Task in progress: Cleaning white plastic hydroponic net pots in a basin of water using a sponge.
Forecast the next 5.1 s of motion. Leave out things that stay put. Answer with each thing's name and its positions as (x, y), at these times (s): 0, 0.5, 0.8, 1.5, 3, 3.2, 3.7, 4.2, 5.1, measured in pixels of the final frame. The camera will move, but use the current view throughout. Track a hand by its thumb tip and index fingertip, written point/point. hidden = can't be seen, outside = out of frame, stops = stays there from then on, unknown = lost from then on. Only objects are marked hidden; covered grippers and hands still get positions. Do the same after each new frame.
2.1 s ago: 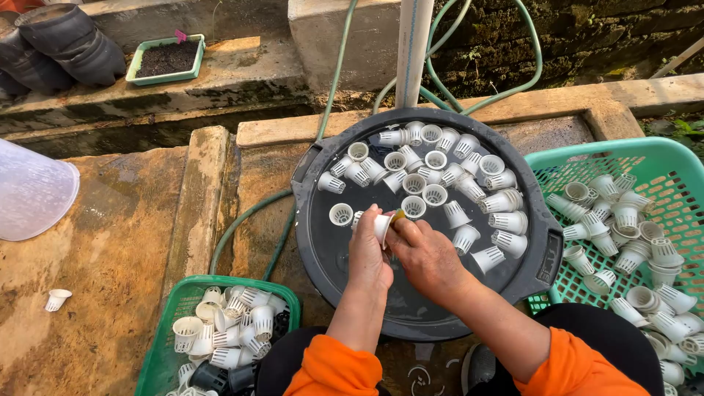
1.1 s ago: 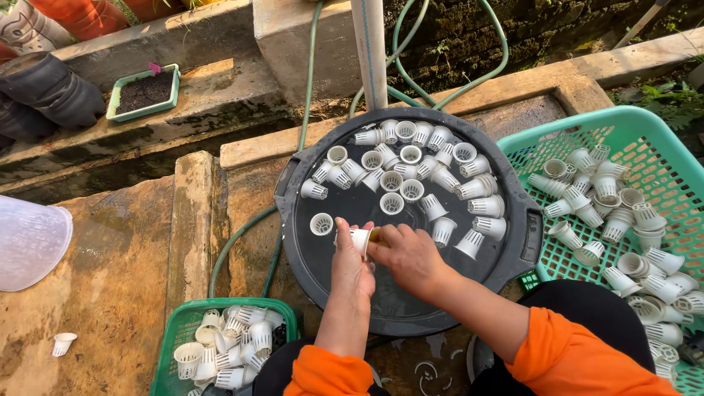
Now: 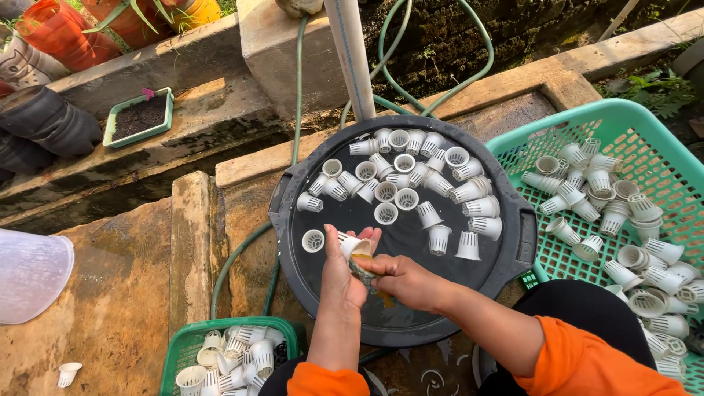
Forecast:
yellow and green sponge: (365, 271) (374, 256) (396, 245) (362, 242) (381, 262) (377, 238) (397, 236) (384, 235) hidden
left hand: (325, 227)/(350, 234) (338, 229)/(360, 236) (314, 235)/(350, 230) (321, 227)/(342, 230) (326, 232)/(342, 236) (336, 228)/(351, 232) (329, 230)/(346, 231) (340, 232)/(348, 229) (303, 243)/(347, 239)
right hand: (375, 286)/(351, 265) (382, 278)/(352, 262) (409, 253)/(380, 237) (391, 261)/(358, 244) (393, 274)/(366, 256) (398, 249)/(370, 234) (399, 246)/(389, 223) (392, 268)/(380, 243) (371, 283)/(360, 259)

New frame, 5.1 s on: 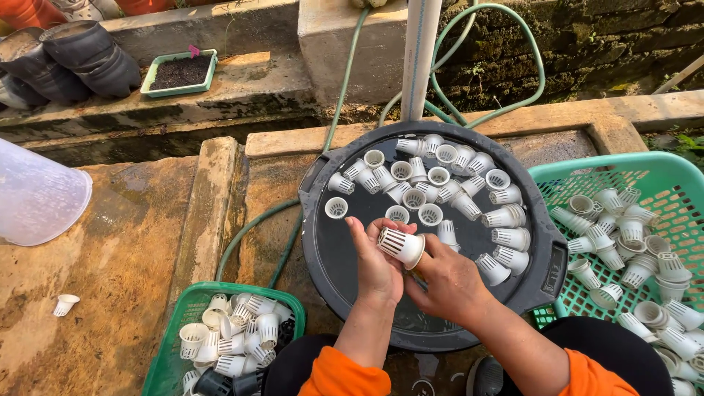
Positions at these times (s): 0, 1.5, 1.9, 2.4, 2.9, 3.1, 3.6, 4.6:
yellow and green sponge: hidden hidden (415, 223) (444, 220) (465, 206) hidden hidden (436, 241)
white plastic net pot: (401, 246) hidden (395, 242) (400, 228) (410, 225) (403, 228) (399, 226) (410, 232)
left hand: (346, 222)/(390, 228) (392, 273)/(392, 262) (398, 242)/(382, 225) (381, 221)/(397, 216) (388, 215)/(407, 212) (397, 226)/(399, 218) (409, 238)/(394, 214) (426, 238)/(410, 213)
right hand: (407, 277)/(401, 251) (432, 274)/(428, 271) (419, 240)/(420, 222) (437, 214)/(446, 211) (467, 198)/(457, 219) (478, 192)/(467, 218) (445, 275)/(433, 259) (437, 232)/(436, 213)

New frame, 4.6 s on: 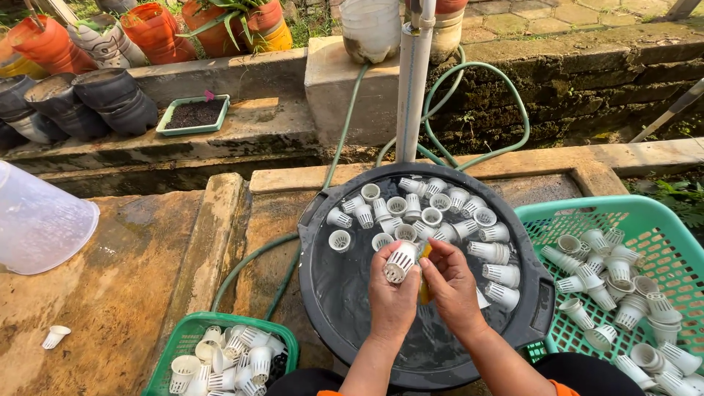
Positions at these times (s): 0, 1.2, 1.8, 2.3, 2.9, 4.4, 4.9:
yellow and green sponge: (425, 273) (416, 288) (422, 285) (429, 278) hidden (399, 281) (416, 317)
white plastic net pot: (400, 263) (397, 262) (406, 269) (387, 268) hidden (394, 276) (398, 275)
left hand: (416, 269)/(401, 245) (410, 269)/(398, 246) (414, 283)/(406, 254) (375, 255)/(390, 264) (395, 299)/(391, 293) (371, 258)/(396, 264) (383, 252)/(398, 262)
right hand: (425, 264)/(425, 247) (427, 264)/(422, 251) (419, 269)/(410, 252) (434, 246)/(425, 247) (423, 323)/(411, 311) (414, 295)/(395, 284) (408, 300)/(402, 303)

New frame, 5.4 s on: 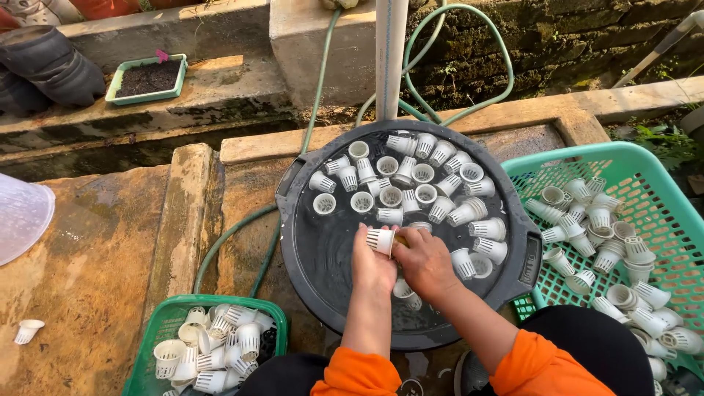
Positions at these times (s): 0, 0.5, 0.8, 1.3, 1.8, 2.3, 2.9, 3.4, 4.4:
yellow and green sponge: (399, 238) (401, 235) (402, 233) (412, 245) hidden hidden hidden hidden hidden
white plastic net pot: (381, 241) (383, 239) (356, 247) (359, 252) (338, 239) (161, 382) outside outside outside
left hand: (359, 226)/(375, 226) (377, 229)/(375, 227) (359, 238)/(343, 235) (361, 244)/(347, 239) (348, 238)/(334, 218) (181, 381)/(153, 377) (164, 392)/(129, 393) (317, 238)/(309, 212) (355, 235)/(329, 213)
right hand: (402, 256)/(393, 246) (404, 258)/(392, 246) (414, 246)/(403, 228) (398, 262)/(412, 252) (385, 284)/(400, 283) (403, 302)/(401, 285) (415, 296)/(405, 293) (426, 283)/(426, 241) (389, 270)/(395, 253)

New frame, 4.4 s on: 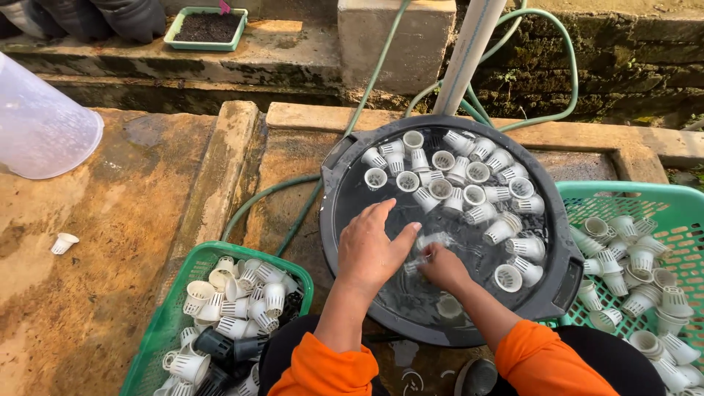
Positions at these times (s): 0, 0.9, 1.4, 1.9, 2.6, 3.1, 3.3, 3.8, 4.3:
yellow and green sponge: hidden (494, 223) (448, 224) (434, 224) (461, 218) (442, 225) (454, 217) (486, 215) (465, 204)
white plastic net pot: (416, 264) (424, 215) (426, 229) (422, 229) (439, 223) (439, 221) (436, 231) (452, 223) (451, 232)
left hand: (416, 227)/(389, 199) (407, 203)/(426, 207) (406, 213)/(426, 215) (407, 211)/(425, 219) (436, 218)/(430, 212) (450, 244)/(432, 202) (452, 239)/(437, 206) (465, 249)/(435, 197) (450, 253)/(446, 218)
right hand: (419, 268)/(427, 253) (508, 214)/(497, 200) (454, 231)/(453, 216) (444, 234)/(440, 222) (456, 224)/(451, 212) (449, 234)/(449, 223) (455, 232)/(460, 225) (472, 222)/(479, 206) (472, 213)/(471, 201)

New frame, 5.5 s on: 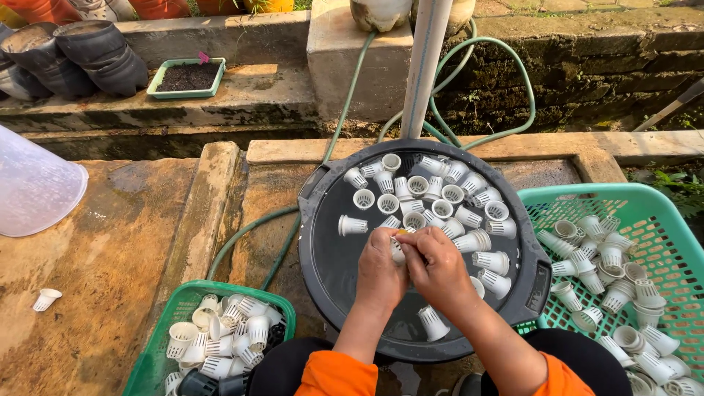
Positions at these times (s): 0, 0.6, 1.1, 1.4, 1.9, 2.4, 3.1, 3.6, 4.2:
yellow and green sponge: (404, 232) (441, 227) (408, 236) (424, 233) (459, 214) (437, 247) (409, 247) (434, 223) (413, 278)
white plastic net pot: (398, 250) (411, 237) (399, 246) (412, 251) (404, 234) (409, 240) (390, 231) (397, 240) (394, 255)
left hand: (409, 251)/(394, 233) (414, 246)/(391, 208) (412, 255)/(396, 212) (423, 267)/(417, 218) (415, 249)/(402, 216) (420, 251)/(408, 222) (390, 231)/(390, 221) (386, 226)/(394, 230) (384, 223)/(386, 222)
right hand: (403, 246)/(401, 237) (437, 229)/(433, 219) (411, 250)/(408, 240) (426, 234)/(420, 233) (461, 221)/(461, 199) (440, 231)/(433, 221) (403, 277)/(413, 235) (436, 236)/(440, 224) (412, 272)/(396, 257)

